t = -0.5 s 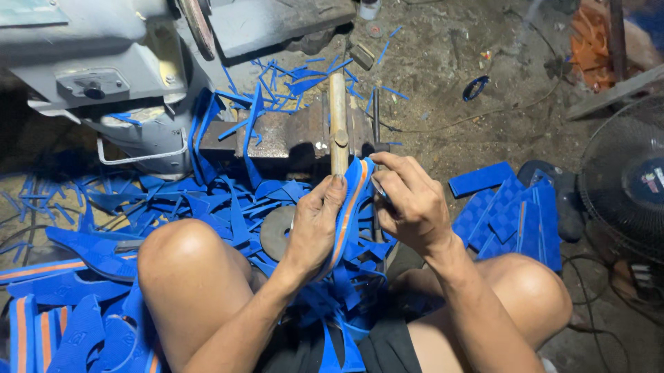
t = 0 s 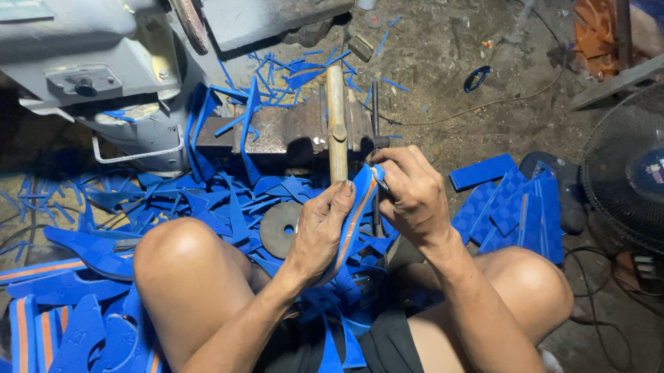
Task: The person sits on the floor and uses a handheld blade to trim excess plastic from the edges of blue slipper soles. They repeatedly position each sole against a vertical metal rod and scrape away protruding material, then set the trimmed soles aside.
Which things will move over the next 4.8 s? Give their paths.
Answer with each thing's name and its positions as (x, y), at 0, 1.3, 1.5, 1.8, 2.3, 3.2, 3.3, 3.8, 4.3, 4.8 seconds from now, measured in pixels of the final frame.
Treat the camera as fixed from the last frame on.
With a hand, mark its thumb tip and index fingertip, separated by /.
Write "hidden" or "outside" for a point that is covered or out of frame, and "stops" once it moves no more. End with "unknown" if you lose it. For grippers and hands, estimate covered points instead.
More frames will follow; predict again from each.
curved blue slipper sole with orange stripe: (353, 221) (313, 160) (313, 128) (216, 154) (404, 210) hidden hidden hidden hidden hidden
rectangular blue sole blank with orange stripe: (482, 172) (482, 172) (482, 172) (482, 172) (482, 172) (490, 169) (492, 168) (479, 168) (411, 127) (353, 131)
blue-handled trimming knife: (382, 182) (367, 195) (368, 176) (350, 188) (574, 166) (631, 260) (633, 260) (585, 214) (426, 162) (384, 161)
left hand: (351, 186)/(361, 207) (288, 144)/(300, 149) (327, 176)/(294, 149) (278, 228)/(242, 203) (389, 220)/(381, 208) (472, 174)/(441, 165) (475, 174)/(448, 165) (464, 191)/(453, 181) (413, 215)/(403, 187) (367, 180)/(357, 150)
right hand: (383, 183)/(378, 167) (343, 212)/(347, 194) (337, 184)/(338, 170) (322, 185)/(318, 182) (543, 146)/(535, 149) (599, 238)/(589, 242) (600, 235)/(591, 244) (562, 199)/(563, 207) (418, 149)/(410, 141) (373, 152)/(362, 147)

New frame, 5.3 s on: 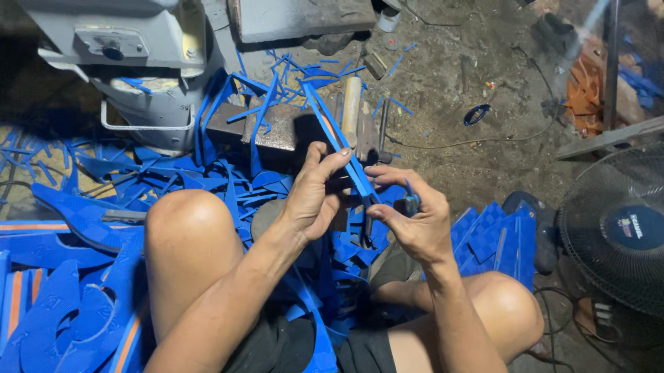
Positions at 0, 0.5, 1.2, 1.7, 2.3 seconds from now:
rectangular blue sole blank with orange stripe: (340, 145) (349, 143) (322, 151) (326, 157) (333, 159)
blue-handled trimming knife: (411, 200) (396, 216) (377, 209) (395, 206) (396, 206)
left hand: (344, 152)/(334, 151) (342, 154)/(337, 155) (302, 123)/(330, 134) (303, 130)/(322, 138) (308, 135)/(312, 141)
right hand: (373, 208)/(382, 184) (382, 200)/(383, 188) (366, 216)/(357, 182) (371, 204)/(363, 184) (365, 208)/(359, 199)

